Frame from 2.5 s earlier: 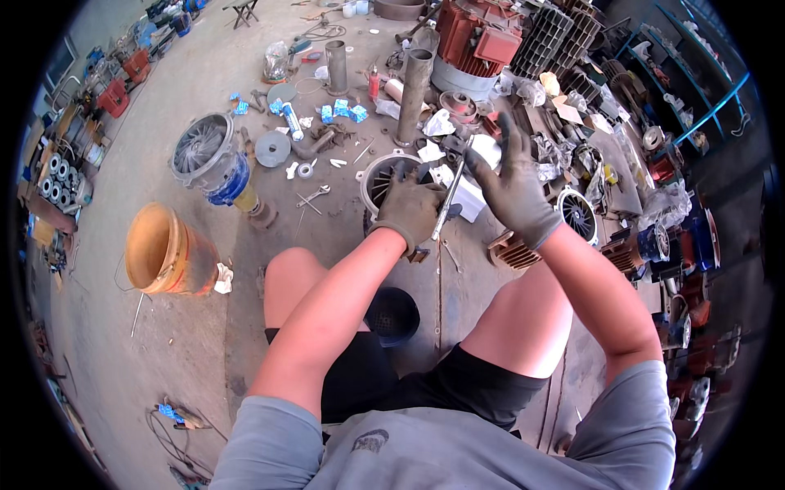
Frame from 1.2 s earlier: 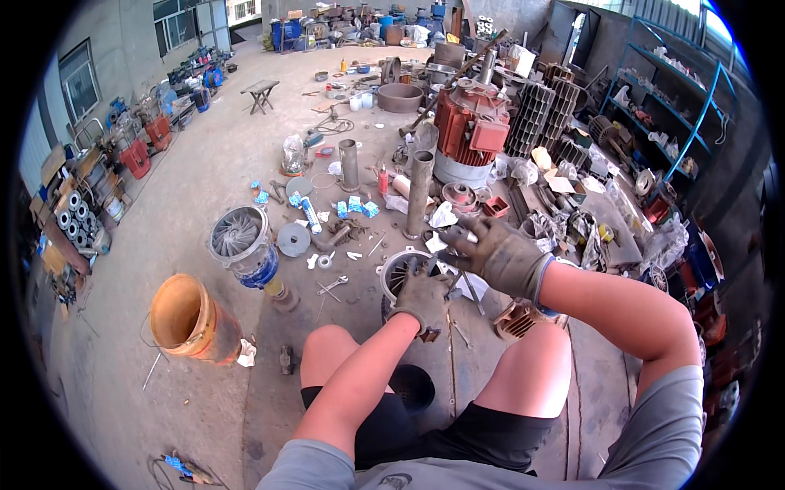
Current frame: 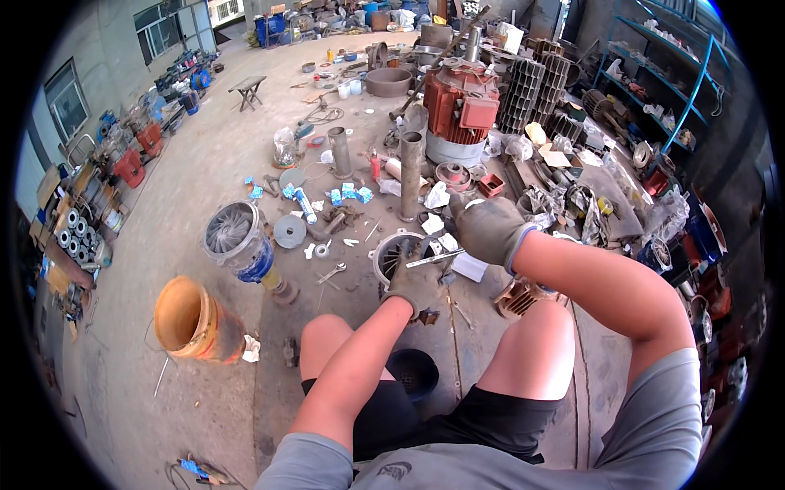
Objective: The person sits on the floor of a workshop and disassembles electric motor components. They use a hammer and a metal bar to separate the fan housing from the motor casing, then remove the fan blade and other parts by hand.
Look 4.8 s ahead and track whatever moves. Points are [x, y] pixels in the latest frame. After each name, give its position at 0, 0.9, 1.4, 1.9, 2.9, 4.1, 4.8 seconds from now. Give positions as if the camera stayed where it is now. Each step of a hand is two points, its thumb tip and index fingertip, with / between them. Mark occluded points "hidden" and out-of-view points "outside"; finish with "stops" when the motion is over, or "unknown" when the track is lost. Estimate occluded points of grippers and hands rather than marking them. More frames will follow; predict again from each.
T-handle socket wrench: [444, 256] [457, 247] [454, 255] [461, 268] [442, 268] [433, 264] [468, 252]
left hand: [448, 279]/[448, 260] [451, 276]/[444, 268] [449, 278]/[442, 267] [445, 276]/[445, 260] [407, 302]/[407, 254] [412, 300]/[405, 254] [411, 301]/[396, 246]
right hand: [456, 231]/[455, 210] [474, 248]/[462, 240] [458, 261]/[454, 245] [454, 267]/[453, 258] [420, 241]/[432, 254] [433, 263]/[438, 261] [472, 221]/[475, 203]

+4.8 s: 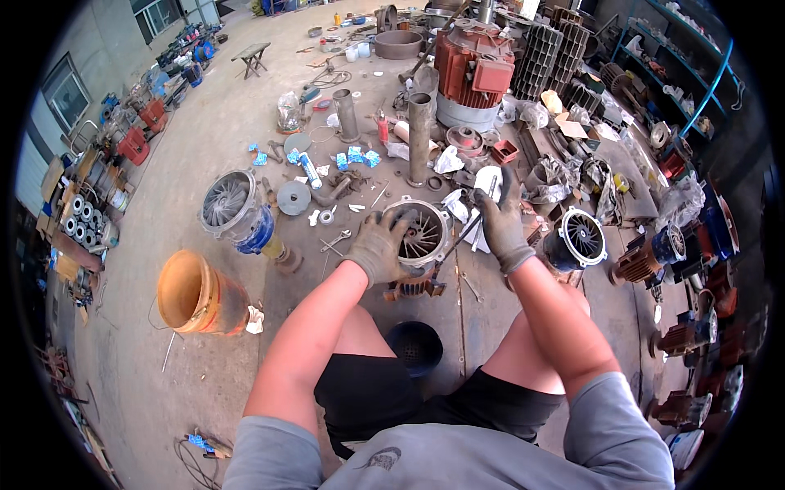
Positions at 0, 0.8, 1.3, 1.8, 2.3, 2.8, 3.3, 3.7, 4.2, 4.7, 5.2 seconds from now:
T-handle socket wrench: [472, 225] [439, 229] [440, 211] [476, 224] [486, 238] [467, 239] [463, 238] [448, 213] [446, 228] [433, 220] [474, 234]
right hand: [478, 191]/[481, 172] [450, 235]/[456, 223] [444, 217]/[446, 221] [487, 173]/[479, 191] [471, 234]/[465, 245] [455, 245]/[443, 237] [470, 192]/[464, 213] [447, 209]/[456, 168] [452, 227]/[460, 207] [440, 231]/[443, 229] [475, 209]/[463, 228]

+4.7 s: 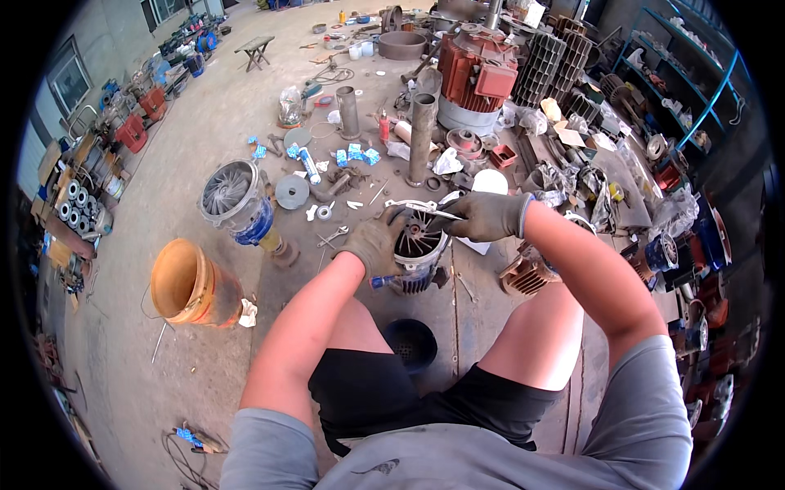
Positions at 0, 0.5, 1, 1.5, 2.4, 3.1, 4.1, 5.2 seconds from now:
T-handle socket wrench: [442, 217] [482, 231] [521, 228] [527, 232] [501, 249] [454, 253] [461, 234] [463, 245]
left hand: [404, 271]/[400, 212] [404, 277]/[399, 214] [391, 276]/[423, 213] [414, 278]/[414, 207] [423, 260]/[420, 200] [428, 247]/[408, 201] [411, 275]/[422, 217] [408, 276]/[414, 217]
right hand: [448, 228]/[450, 226] [484, 208]/[471, 225] [517, 219]/[509, 228] [527, 214]/[512, 235] [505, 224]/[501, 264] [441, 224]/[449, 259] [457, 229]/[463, 211] [462, 226]/[462, 201]

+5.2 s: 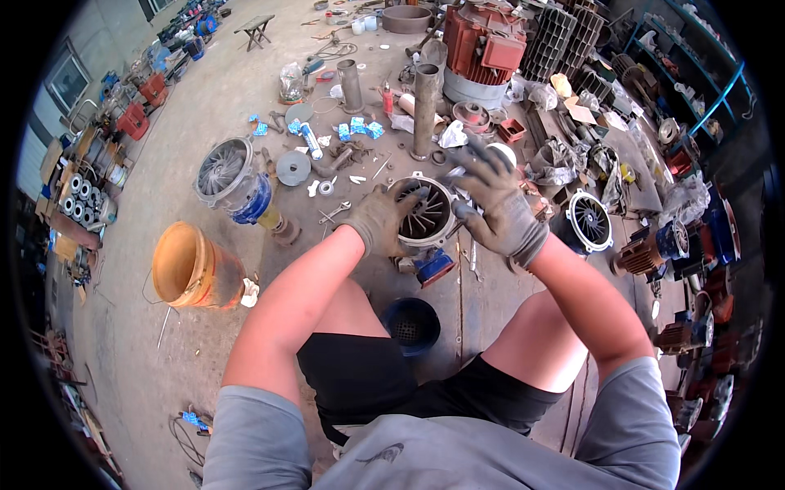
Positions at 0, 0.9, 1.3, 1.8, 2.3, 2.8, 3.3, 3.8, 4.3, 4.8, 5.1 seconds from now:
T-handle socket wrench: [467, 222] [471, 192] [478, 212] [477, 215] [470, 204] [452, 202] [475, 209] [519, 202] [501, 248] [481, 231] [481, 215]
left hand: [411, 254]/[419, 191] [420, 253]/[410, 188] [420, 250]/[411, 186] [419, 254]/[416, 195] [420, 250]/[406, 189] [416, 250]/[409, 186] [413, 249]/[407, 187] [444, 244]/[403, 200] [441, 220]/[404, 170] [442, 240]/[416, 183] [424, 245]/[415, 183]
right hand: [466, 201]/[467, 174] [472, 207]/[471, 195] [481, 172]/[478, 192] [469, 191]/[465, 158] [482, 181]/[470, 169] [461, 208]/[474, 193] [471, 186]/[489, 193] [531, 203]/[528, 194] [519, 253]/[507, 242] [499, 232]/[486, 224] [478, 211]/[471, 214]

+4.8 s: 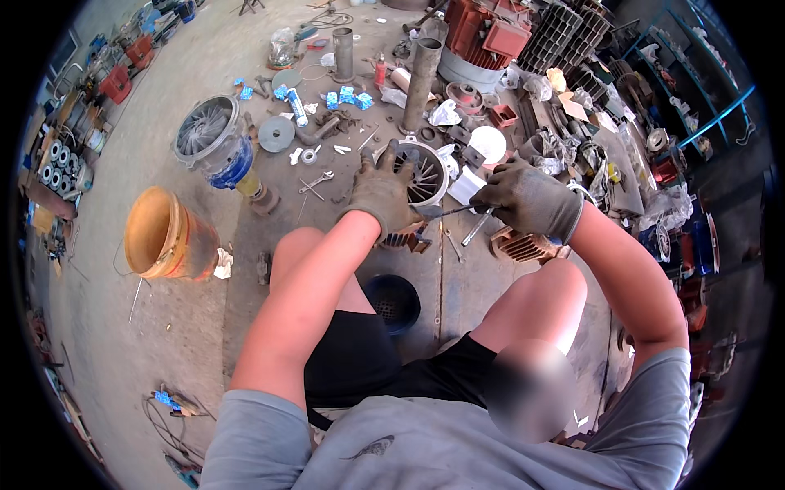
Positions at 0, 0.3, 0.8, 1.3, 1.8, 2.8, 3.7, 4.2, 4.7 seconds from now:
T-handle socket wrench: [476, 211] [477, 194] [456, 167] [437, 172] [440, 168] [452, 230] [433, 186] [409, 175] [459, 203]
left hand: [431, 217]/[407, 156] [412, 222]/[406, 157] [400, 225]/[404, 156] [409, 223]/[400, 155] [397, 223]/[402, 154] [380, 218]/[389, 152] [396, 218]/[390, 163] [382, 220]/[392, 165] [387, 219]/[399, 160]
right hand: [494, 213]/[482, 203] [475, 189]/[467, 192] [468, 179]/[478, 173] [442, 187]/[459, 193] [430, 174]/[433, 191] [476, 226]/[465, 222] [446, 195]/[445, 185] [405, 181]/[434, 208] [441, 158]/[440, 134]

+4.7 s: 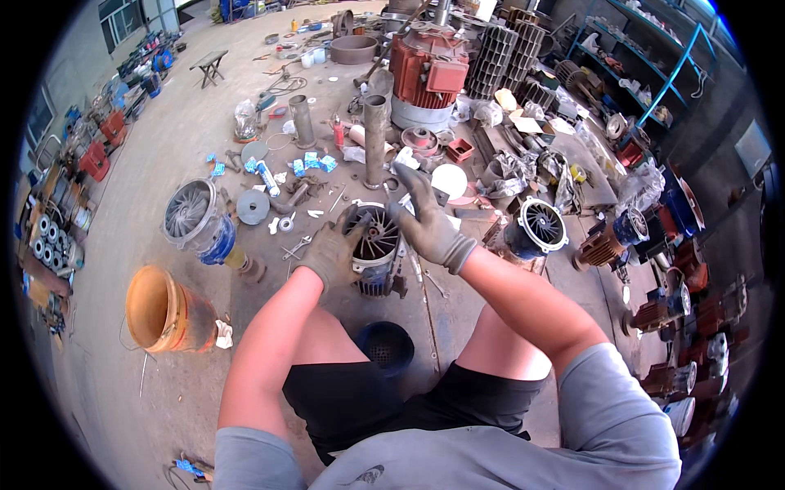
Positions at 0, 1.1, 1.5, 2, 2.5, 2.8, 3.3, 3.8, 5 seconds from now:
T-handle socket wrench: [411, 249] [401, 240] [436, 280] [490, 312] [506, 314] stops
small steel spanner: [435, 284] [435, 284] [435, 284] [435, 284] [435, 284] [429, 289] [469, 288] [403, 282] [397, 282]
left hand: [362, 272]/[363, 217] [368, 277]/[364, 224] [367, 274]/[357, 222] [362, 279]/[348, 225] [365, 277]/[360, 218] [361, 286]/[350, 226] [361, 277]/[352, 221] stops
right hand: [391, 212]/[388, 189] [407, 230]/[416, 222] [440, 283]/[468, 266] [507, 323]/[515, 313] [443, 312]/[445, 286] [437, 305]/[438, 294] [476, 301]/[470, 304] [404, 280]/[401, 298] [395, 286]/[393, 300]

